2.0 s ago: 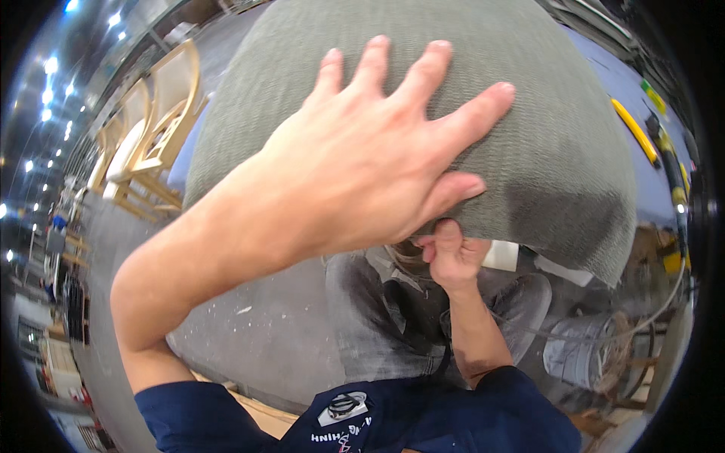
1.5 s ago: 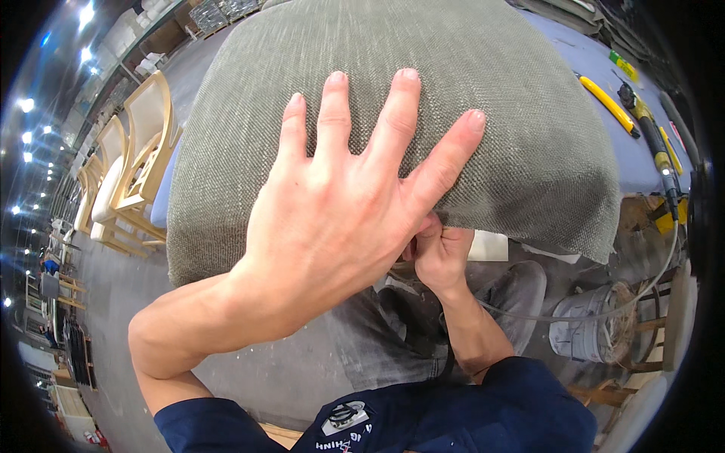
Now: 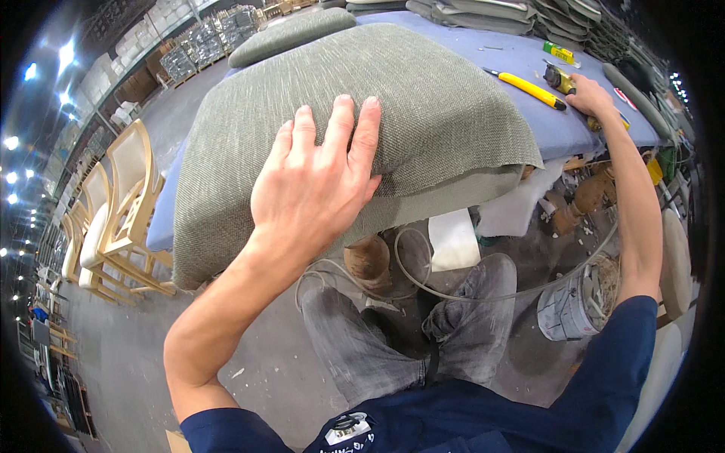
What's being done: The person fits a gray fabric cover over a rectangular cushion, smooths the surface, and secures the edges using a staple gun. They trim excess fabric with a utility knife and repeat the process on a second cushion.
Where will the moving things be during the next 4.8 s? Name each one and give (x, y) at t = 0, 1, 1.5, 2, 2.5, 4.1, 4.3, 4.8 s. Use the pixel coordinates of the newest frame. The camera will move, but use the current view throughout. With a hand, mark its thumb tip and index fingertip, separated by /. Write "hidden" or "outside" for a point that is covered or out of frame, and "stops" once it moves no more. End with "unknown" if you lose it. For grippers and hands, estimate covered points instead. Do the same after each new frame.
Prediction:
gray fabric-covered cushion: (346, 125) (343, 134) (347, 133) (345, 131) (352, 130) hidden (385, 126) (355, 178)
yellow pneumatic staple gun: (569, 87) (447, 242) (445, 254) (449, 263) (447, 266) hidden hidden (571, 87)
right hand: (575, 98)/(577, 75) (423, 263)/(417, 260) (408, 284)/(421, 226) (401, 286)/(420, 237) (410, 269)/(424, 225) (514, 48)/(521, 38) (542, 57)/(550, 47) (537, 112)/(544, 81)

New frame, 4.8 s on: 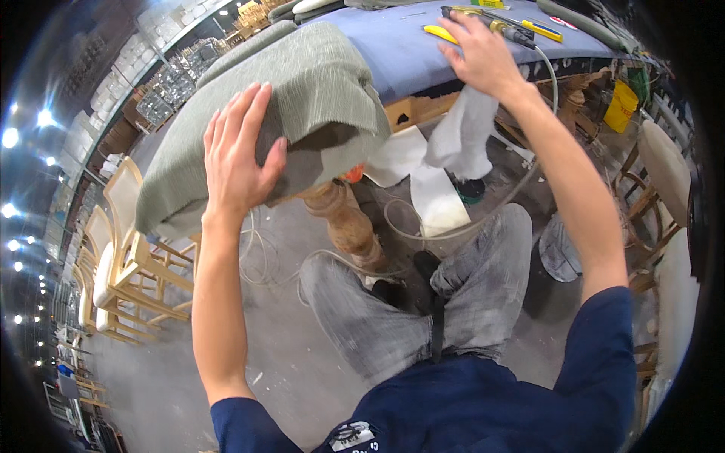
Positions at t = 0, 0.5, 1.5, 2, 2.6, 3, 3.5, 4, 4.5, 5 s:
gray fabric-covered cushion: (272, 125) (263, 120) (296, 101) (283, 98) (287, 86) (284, 96) (285, 102) (285, 105) (285, 108) (286, 120)
large yellow utility knife: (442, 33) (442, 33) (442, 33) (442, 33) (442, 33) (444, 33) (510, 55) (491, 100) (453, 91) (447, 74)
left hand: (277, 145)/(267, 86) (301, 127)/(308, 63) (343, 74)/(361, 26) (374, 22)/(352, 46) (352, 88)/(358, 79) (374, 81)/(349, 69) (367, 74)/(353, 70) (361, 73)/(348, 66) (359, 84)/(356, 76) (360, 86)/(359, 76)
right hand: (440, 45)/(439, 18) (429, 83)/(426, 55) (425, 107)/(431, 77) (419, 68)/(423, 65) (452, 33)/(450, 17) (447, 37)/(451, 26) (528, 66)/(501, 43) (492, 120)/(482, 86) (469, 113)/(449, 72) (474, 90)/(447, 58)

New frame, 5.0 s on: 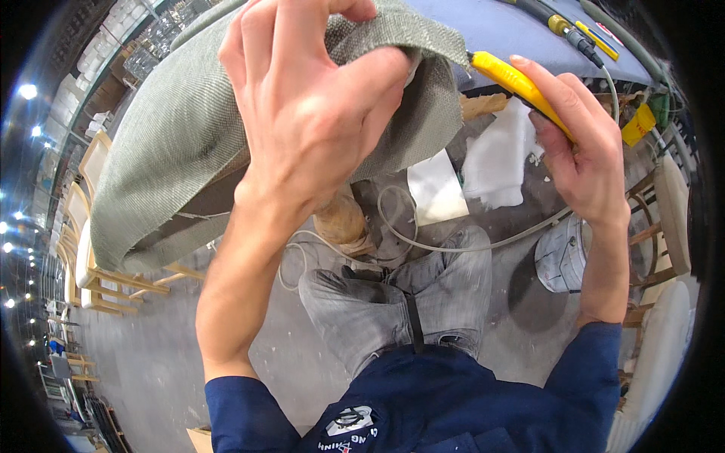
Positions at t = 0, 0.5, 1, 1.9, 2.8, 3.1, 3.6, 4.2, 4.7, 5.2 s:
gray fabric-covered cushion: (261, 113) (262, 115) (263, 118) (274, 97) (274, 97) (274, 97) (263, 96) (276, 97) (275, 114) (279, 85)
large yellow utility knife: (519, 86) (522, 78) (513, 62) (584, 68) (490, 15) stops
small white foam piece: (410, 70) (415, 63) (405, 67) (379, 264) (530, 262) hidden hidden hidden hidden hidden
left hand: (381, 76)/(383, 61) (373, 70)/(369, 71) (371, 60)/(372, 56) (382, 271)/(366, 250) (449, 292)/(456, 269) (403, 281)/(419, 262) outside outside (393, 7)/outside outside
right hand: (543, 115)/(522, 60) (549, 101)/(515, 55) (543, 87)/(511, 49) (592, 92)/(596, 43) (537, 268)/(535, 261) (607, 236)/(617, 227) (409, 112)/(403, 93) (415, 68)/(428, 56) (420, 77)/(418, 98) (460, 60)/(425, 108)

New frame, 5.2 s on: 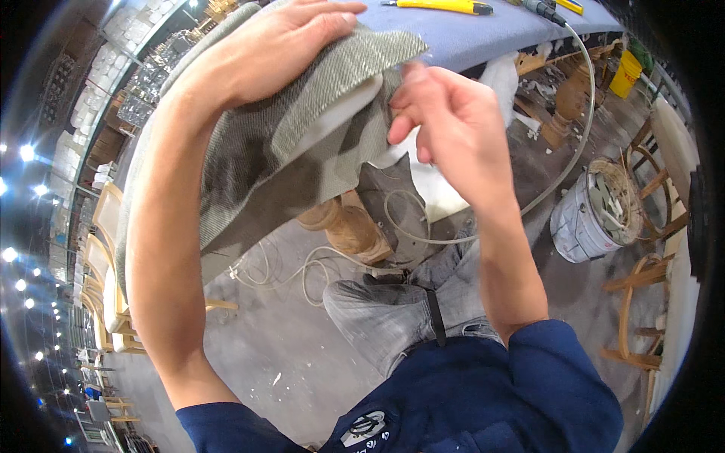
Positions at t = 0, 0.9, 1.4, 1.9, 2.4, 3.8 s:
left hand: (339, 18)/(352, 6) (353, 88)/(381, 54) (354, 120)/(378, 81) (353, 143)/(386, 105) (373, 120)/(392, 93) (374, 127)/(394, 75)
right hand: (405, 61)/(389, 113) (388, 132)/(356, 164) (383, 161)/(378, 205) (375, 167)/(375, 187) (388, 148)/(379, 171) (399, 132)/(375, 165)

